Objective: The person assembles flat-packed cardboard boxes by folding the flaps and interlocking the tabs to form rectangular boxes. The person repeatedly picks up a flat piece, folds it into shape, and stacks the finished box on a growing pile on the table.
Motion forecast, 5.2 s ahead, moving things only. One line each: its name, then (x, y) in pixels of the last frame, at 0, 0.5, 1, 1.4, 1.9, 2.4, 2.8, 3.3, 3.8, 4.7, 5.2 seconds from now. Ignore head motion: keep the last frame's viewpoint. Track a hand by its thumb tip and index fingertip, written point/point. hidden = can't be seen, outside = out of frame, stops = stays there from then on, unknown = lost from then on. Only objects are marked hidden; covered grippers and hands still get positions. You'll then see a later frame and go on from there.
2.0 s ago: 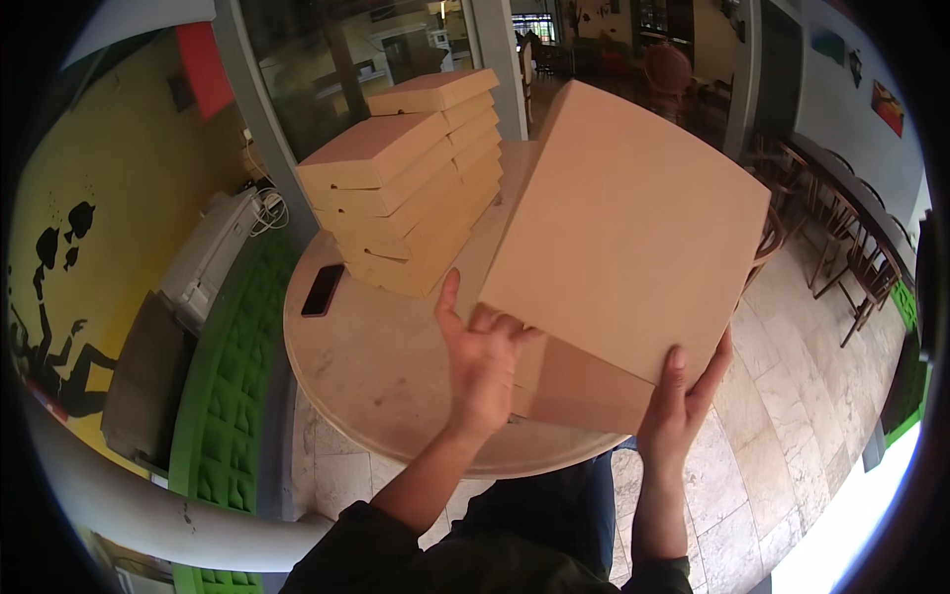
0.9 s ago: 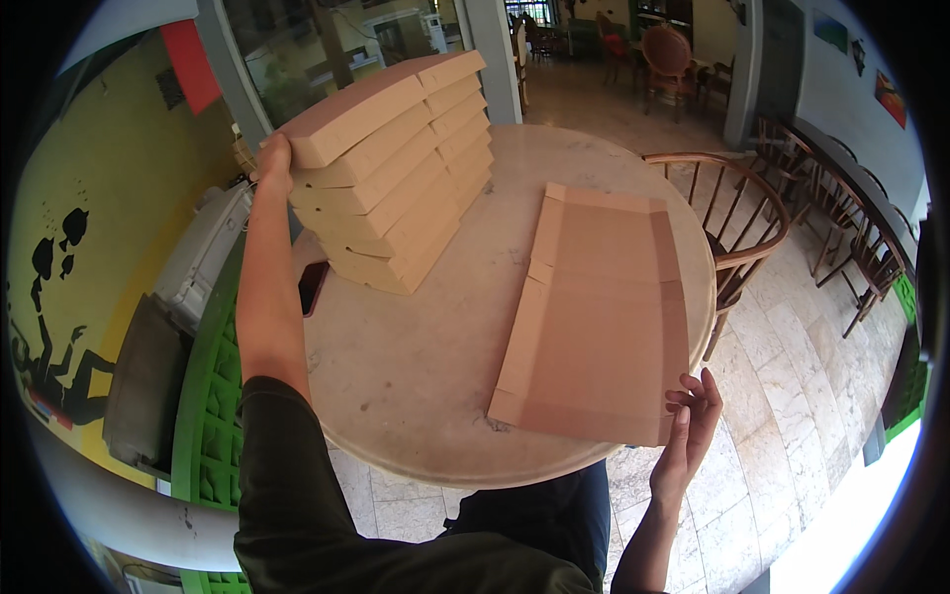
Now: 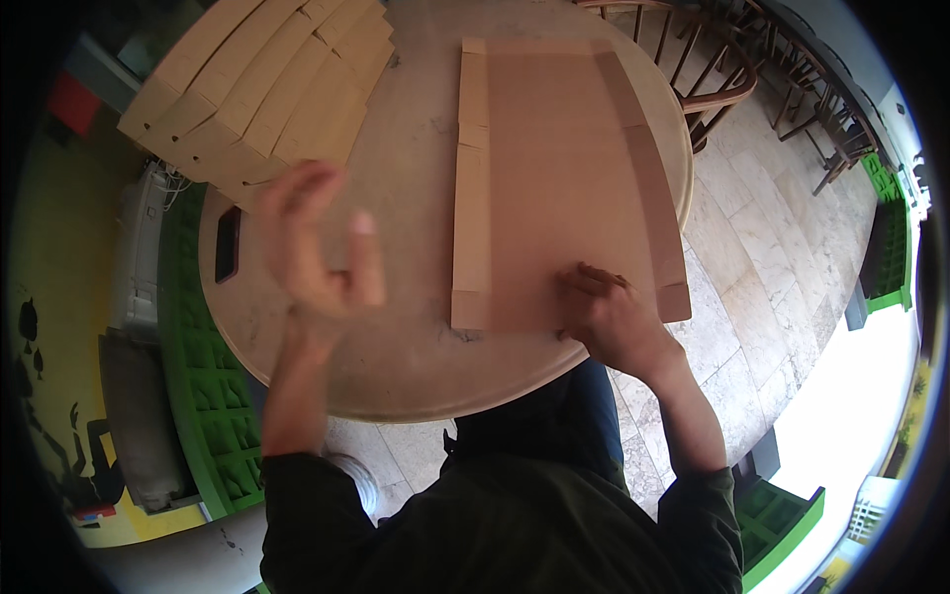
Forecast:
foldable brown cardboard box blank: (561, 166) (556, 171) (552, 172) (549, 155) outside (561, 194) (572, 186) (567, 180) (562, 172) (570, 182) (586, 198)
left hand: (349, 202)/(329, 171) (439, 239)/(440, 233) (441, 244)/(439, 235) (535, 342)/(541, 314) (530, 333)/(538, 302) (520, 298)/(526, 273) (534, 292)/(546, 277) (548, 322)/(545, 327) (547, 318)/(548, 322) (567, 358)/(567, 314) (559, 370)/(557, 344)
right hand: (568, 336)/(565, 300) (576, 324)/(576, 307) (584, 309)/(575, 295) (604, 270)/(593, 263) unknown

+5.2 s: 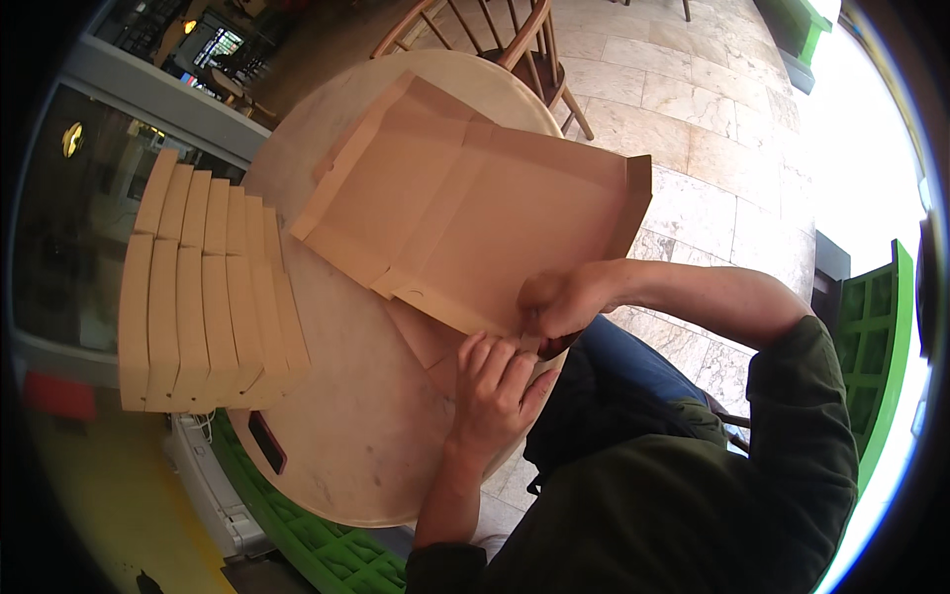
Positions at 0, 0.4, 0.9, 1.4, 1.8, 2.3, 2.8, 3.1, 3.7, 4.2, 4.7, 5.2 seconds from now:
foldable brown cardboard box blank: (468, 223) (471, 221) (418, 205) (406, 197) (411, 201) (410, 211) (414, 211) stops
left hand: (554, 372)/(534, 354) (543, 368)/(528, 367) (491, 328)/(481, 329) (486, 281)/(475, 294) (488, 286)/(483, 308) (498, 273)/(493, 299) (501, 268)/(496, 291) (503, 269)/(499, 290) (508, 295)/(504, 291) (506, 300)/(505, 287) (492, 317)/(495, 306) (511, 323)/(496, 331)
right hand: (537, 334)/(542, 335) (614, 173)/(611, 150) (541, 267)/(540, 262) (519, 276)/(525, 276) (520, 284)/(523, 287) (523, 284)/(529, 286) (518, 280)/(529, 284) (519, 280)/(535, 281) (516, 296)/(531, 303) (515, 295)/(528, 299) (512, 266)/(519, 295) (508, 269)/(513, 292)

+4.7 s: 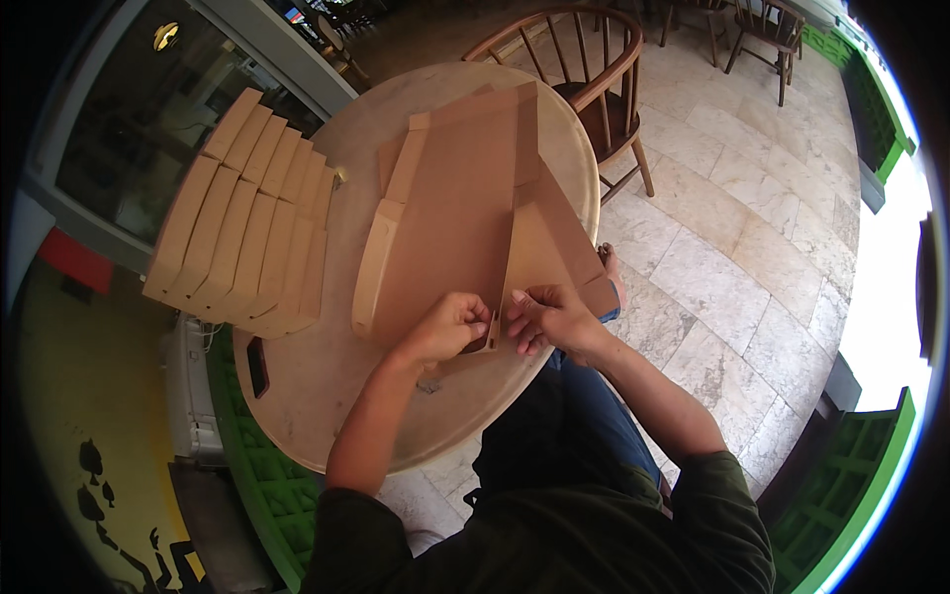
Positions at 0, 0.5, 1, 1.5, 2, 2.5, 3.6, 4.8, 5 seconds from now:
foldable brown cardboard box blank: (448, 218) (449, 218) (464, 245) (461, 238) (448, 237) (445, 263) (409, 317) (437, 271) (450, 243)
left hand: (484, 330)/(489, 321) (494, 341)/(479, 343) (539, 308)/(498, 300) (515, 239)/(515, 242) (498, 266)/(499, 263) (502, 288)/(507, 277) (501, 293)/(498, 280) (558, 266)/(562, 246) (525, 242)/(533, 250)
right hand: (510, 292)/(510, 319) (507, 294)/(506, 315) (521, 299)/(521, 290) (526, 286)/(526, 285) (522, 278)/(529, 295) (523, 282)/(526, 293) (523, 298)/(516, 296) (554, 277)/(518, 235) (558, 244)/(525, 212)

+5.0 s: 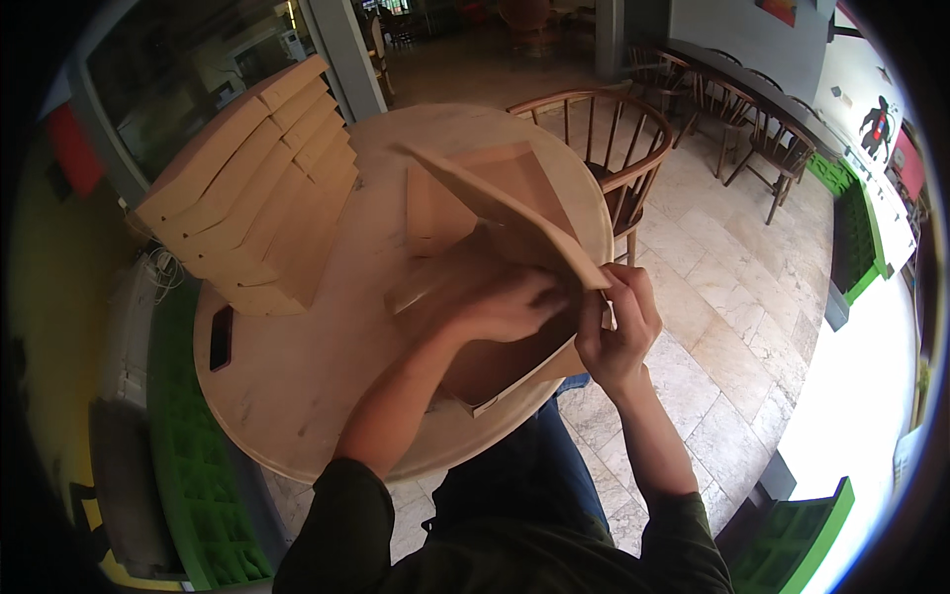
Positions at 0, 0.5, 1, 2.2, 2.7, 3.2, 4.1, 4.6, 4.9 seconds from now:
foldable brown cardboard box blank: (497, 275) (492, 266) (494, 248) (499, 254) (502, 249) (481, 231) (477, 253) (464, 256) (473, 254)
left hand: (560, 292)/(560, 301) (498, 266)/(505, 250) (506, 274)/(489, 267) (516, 277)/(494, 270) (520, 275)/(499, 268) (528, 276)/(512, 273) (544, 301)/(547, 293) (556, 290)/(560, 284) (560, 304)/(569, 287)
right hand: (596, 300)/(586, 266) (560, 291)/(562, 283) (532, 288)/(541, 281) (527, 291)/(534, 283) (531, 291)/(541, 281) (547, 297)/(551, 289) (571, 313)/(572, 308) (579, 307)/(586, 304) (580, 313)/(589, 311)

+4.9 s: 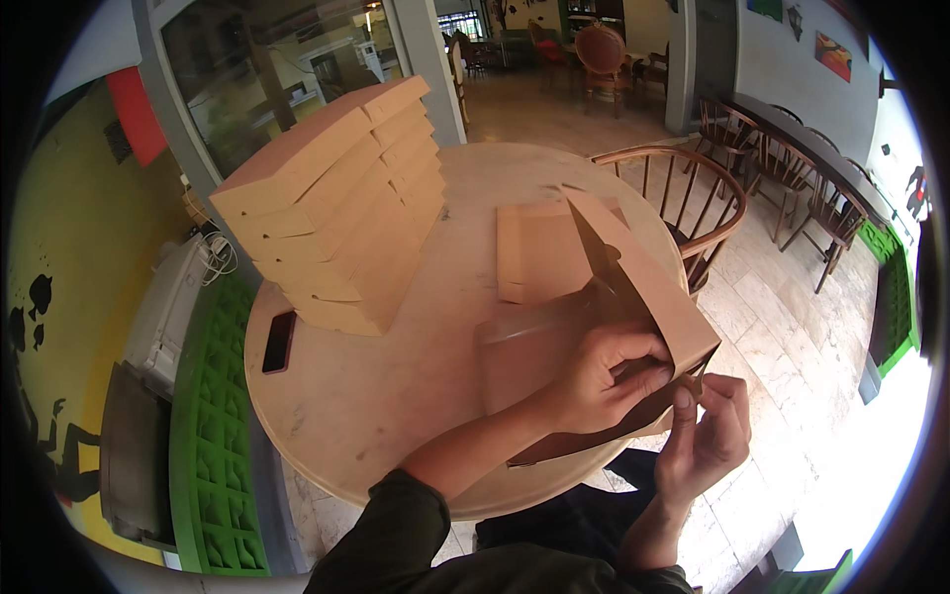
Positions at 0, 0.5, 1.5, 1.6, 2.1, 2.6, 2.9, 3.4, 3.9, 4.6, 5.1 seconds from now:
foldable brown cardboard box blank: (594, 319) (624, 340) (617, 338) (610, 328) (635, 352) (633, 336) (647, 351) (652, 357) (653, 353) (636, 336) (628, 345)
left hand: (665, 376)/(675, 362) (649, 367)/(672, 336) (566, 333)/(539, 312) (557, 327)/(535, 311) (555, 335)/(549, 350) (552, 353)/(558, 355) (567, 369)/(571, 369) (575, 370)/(577, 375) (580, 373)/(581, 375) (571, 352)/(570, 367) (552, 358)/(548, 354)
right hand: (682, 387)/(690, 386) (625, 403)/(690, 365) (723, 239)/(724, 234) (722, 227)/(729, 226) (569, 308)/(570, 306) (575, 326)/(569, 317) (588, 368)/(580, 361) (592, 379)/(582, 373) (584, 376)/(583, 375) (575, 359)/(567, 367) (571, 363)/(564, 368)

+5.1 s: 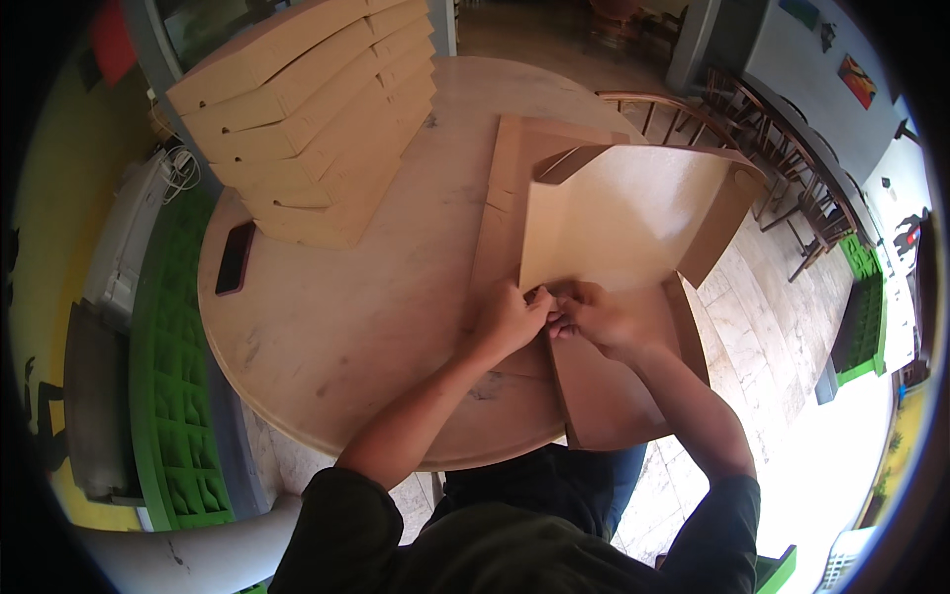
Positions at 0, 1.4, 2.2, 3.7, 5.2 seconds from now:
foldable brown cardboard box blank: (626, 290) (664, 297) (673, 292) (649, 283) (626, 325)
left hand: (544, 291)/(537, 286) (611, 226)/(586, 238) (626, 231)/(610, 242) (553, 188)/(542, 127) (529, 395)/(557, 343)
right hand: (562, 299)/(553, 304) (648, 238)/(643, 224) (644, 243)/(653, 230) (737, 198)/(769, 168) (649, 413)/(684, 374)

